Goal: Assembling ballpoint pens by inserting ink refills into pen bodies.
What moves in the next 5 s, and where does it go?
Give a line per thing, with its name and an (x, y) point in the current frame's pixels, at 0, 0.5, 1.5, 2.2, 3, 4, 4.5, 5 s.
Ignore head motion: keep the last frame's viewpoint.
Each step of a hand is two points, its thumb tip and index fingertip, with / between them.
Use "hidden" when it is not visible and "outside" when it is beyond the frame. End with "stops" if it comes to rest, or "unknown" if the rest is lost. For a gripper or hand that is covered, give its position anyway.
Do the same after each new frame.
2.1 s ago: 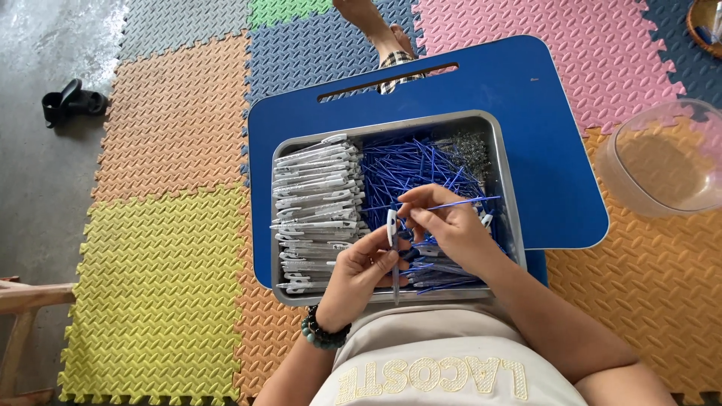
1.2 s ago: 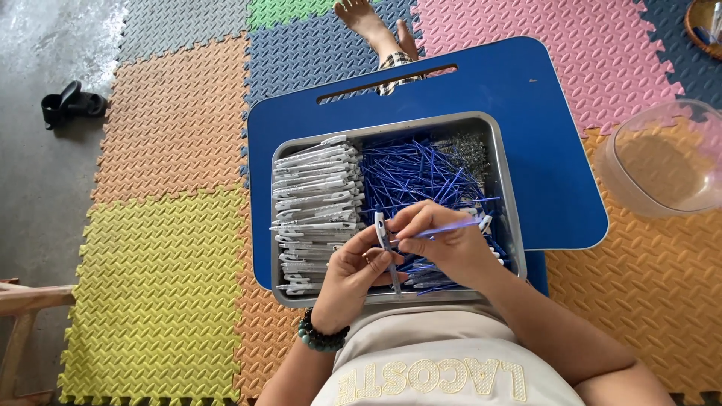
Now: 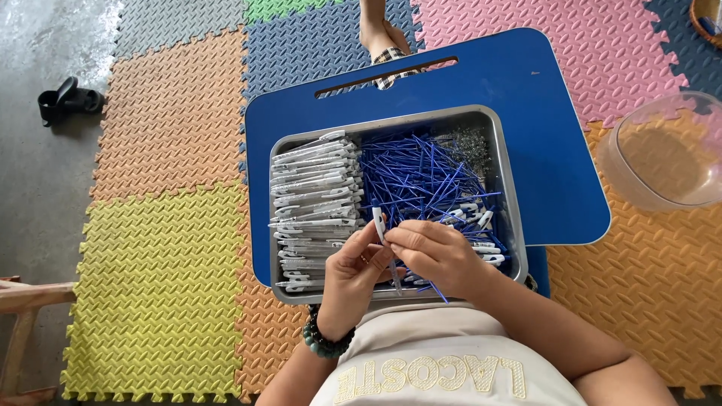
white and clear pen body: (386, 246) (397, 261) (374, 263) (363, 275) hidden hidden hidden hidden
white and clear pen body: hidden hidden hidden hidden hidden (456, 208) (392, 247) (399, 255)
thin blue ink refill: (429, 281) (437, 189) hidden (406, 208) (504, 122) (484, 190) (459, 190) (433, 237)
left hand: (388, 256)/(382, 219) (396, 261)/(395, 230) (371, 244)/(380, 222) (365, 253)/(377, 239) (331, 215)/(326, 189) (354, 227)/(340, 192) (397, 255)/(398, 225) (400, 264)/(407, 236)
right hand: (392, 258)/(398, 256) (396, 208)/(399, 213) (409, 201)/(386, 199) (415, 199)/(403, 198) (504, 118)/(499, 122) (460, 205)/(468, 194) (458, 194)/(423, 208) (424, 240)/(424, 238)

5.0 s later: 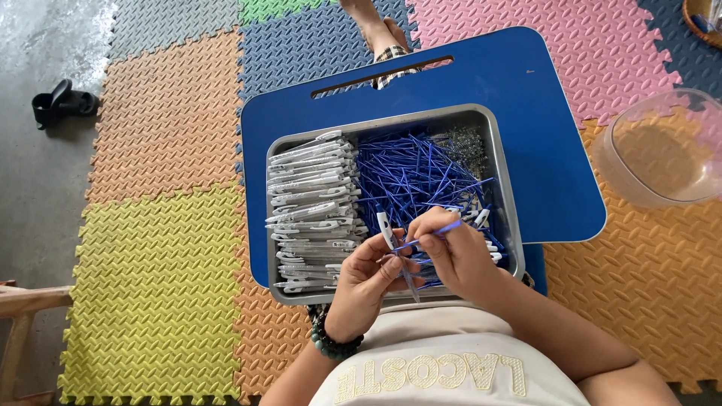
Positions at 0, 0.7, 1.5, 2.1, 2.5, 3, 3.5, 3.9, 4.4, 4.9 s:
white and clear pen body: (396, 253) (392, 249) (395, 251) (407, 257) (402, 251) (394, 261) (377, 265) (376, 280) (357, 276) (341, 264)
thin blue ink refill: (430, 235) (449, 242) (443, 252) (447, 195) (460, 174) (463, 172) (434, 190) (411, 204) (433, 207) (420, 219)
left hand: (397, 262)/(403, 234) (393, 258)/(401, 233) (397, 263)/(402, 232) (405, 267)/(412, 238) (396, 264)/(402, 237) (387, 270)/(399, 245) (369, 269)/(379, 235) (368, 278)/(382, 257) (353, 261)/(363, 253) (340, 258)/(349, 249)
right hand: (421, 238)/(421, 235) (410, 250)/(416, 243) (401, 256)/(409, 246) (408, 210)/(398, 206) (417, 181)/(410, 186) (423, 173)/(411, 174) (397, 199)/(378, 209) (427, 175)/(399, 182) (413, 204)/(400, 213) (405, 215)/(394, 226)

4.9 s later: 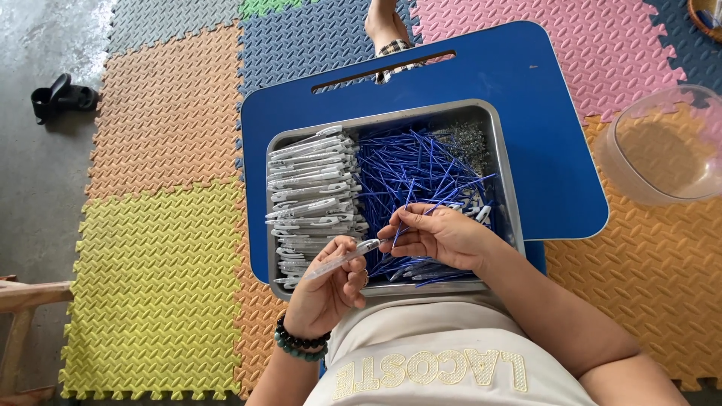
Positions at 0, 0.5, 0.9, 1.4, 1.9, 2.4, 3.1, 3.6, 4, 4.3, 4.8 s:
white and clear pen body: (342, 259) (313, 252) hidden hidden hidden hidden hidden hidden hidden hidden hidden
white and clear pen body: hidden hidden hidden (452, 216) (447, 201) (398, 243) (393, 237) (392, 236) (395, 240) (406, 253) (383, 266)
thin blue ink refill: (422, 214) (493, 142) hidden hidden hidden (439, 190) (439, 220) (434, 238) (453, 210) (449, 190) (484, 157)
left hand: (341, 253)/(350, 244) (308, 252)/(306, 248) (310, 251)/(308, 250) (386, 404)/outside (380, 405)/outside (397, 244)/(397, 221) (396, 243)/(389, 213) (397, 244)/(387, 213) (398, 246)/(391, 216) (407, 257)/(404, 227) (386, 270)/(390, 240)
right hand: (406, 211)/(395, 221) (471, 129)/(463, 137) (446, 172)/(446, 175) (464, 218)/(465, 204) (473, 198)/(478, 184) (430, 195)/(420, 200) (399, 229)/(402, 223) (398, 235)/(401, 232) (411, 213)/(409, 203) (406, 202)/(407, 207) (450, 146)/(442, 155)

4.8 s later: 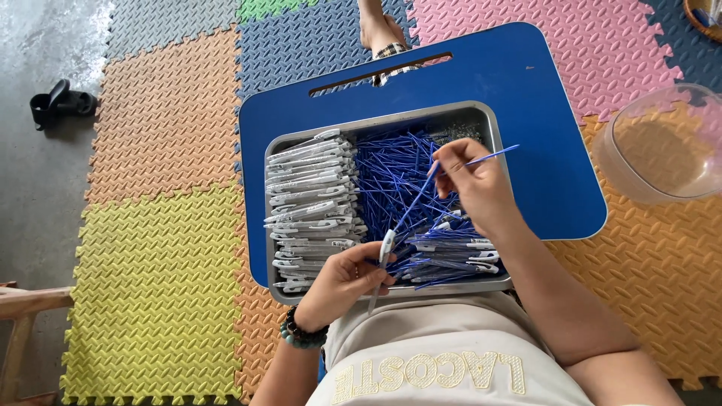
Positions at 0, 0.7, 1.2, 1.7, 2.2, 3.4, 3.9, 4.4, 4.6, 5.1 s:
white and clear pen body: (381, 268) (373, 269) (366, 268) (351, 249) (311, 260) hidden hidden hidden hidden hidden
white and clear pen body: hidden hidden hidden hidden hidden (414, 233) (390, 238) stops
thin blue ink refill: (479, 159) (433, 184) (440, 183) (418, 211) (494, 145) (499, 219) (440, 196) (439, 235) (442, 239) (433, 263)
blue refill with push button: (417, 196) (396, 193) hidden hidden hidden hidden hidden hidden hidden hidden
left hand: (384, 273)/(387, 243) (374, 268)/(371, 219) (366, 250)/(375, 225) (354, 230)/(367, 229) (300, 250)/(303, 246) (410, 246)/(411, 216) (395, 244)/(387, 215) (394, 244)/(384, 213) stops
right hand: (446, 149)/(438, 158) (400, 192)/(396, 206) (408, 189)/(407, 195) (391, 216)/(382, 225) (458, 147)/(454, 141) (435, 216)/(428, 212) (413, 216)/(413, 209) (399, 238)/(405, 231) (398, 239)/(408, 234) (394, 240)/(397, 242)

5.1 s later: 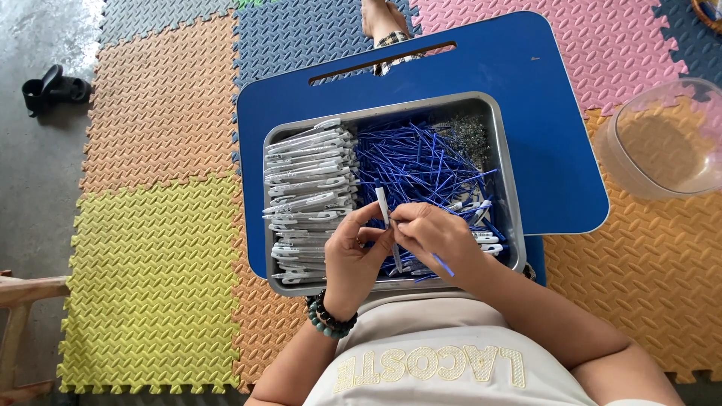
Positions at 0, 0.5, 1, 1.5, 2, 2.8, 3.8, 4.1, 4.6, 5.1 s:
white and clear pen body: (388, 227) (398, 241) (389, 250) (384, 260) (375, 254) (356, 263) (351, 225) (343, 210) (495, 152) (536, 127)
thin blue ink refill: (433, 255) (441, 187) (446, 170) (472, 154) (443, 173) (403, 198) (398, 218) (399, 216) (561, 99) (595, 105)
blue refill with push button: hidden hidden (401, 201) (415, 173) hidden hidden hidden hidden hidden hidden
left hand: (394, 234)/(381, 203) (400, 246)/(395, 216) (391, 255)/(391, 225) (386, 264)/(390, 236) (374, 243)/(378, 219) (357, 238)/(371, 229) (374, 226)/(377, 217) (364, 218)/(373, 218) (394, 226)/(385, 185) (376, 225)/(376, 195)
right hand: (393, 231)/(397, 233) (397, 189)/(393, 190) (402, 182)/(403, 189) (430, 151)/(417, 152) (400, 192)/(404, 153) (410, 191)/(398, 190) (398, 213)/(386, 212) (398, 214)/(386, 212) (519, 138)/(515, 127) (557, 117)/(562, 120)

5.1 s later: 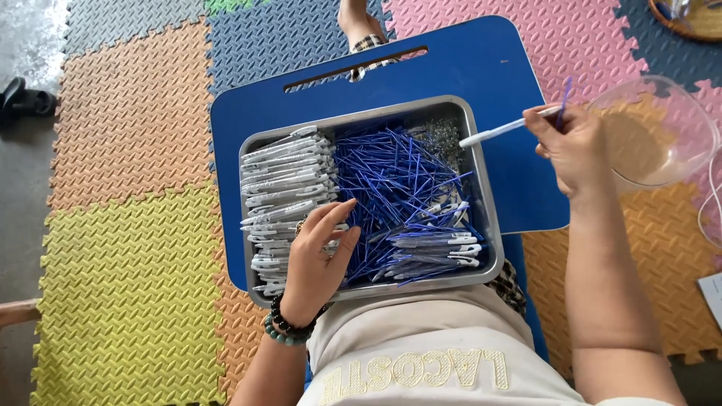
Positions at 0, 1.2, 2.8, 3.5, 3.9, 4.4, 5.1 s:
white and clear pen body: (510, 126) (498, 127) hidden (464, 114) (308, 136) hidden hidden
thin blue ink refill: (564, 104) (549, 112) hidden hidden hidden hidden hidden
left hand: (358, 232)/(355, 202) (350, 232)/(348, 205) (245, 302)/(236, 291) (207, 317)/(201, 313) (188, 309)/(184, 307) (327, 195)/(326, 180) (418, 161)/(431, 148)
right hand: (529, 116)/(534, 119) (513, 124)/(524, 127) unknown

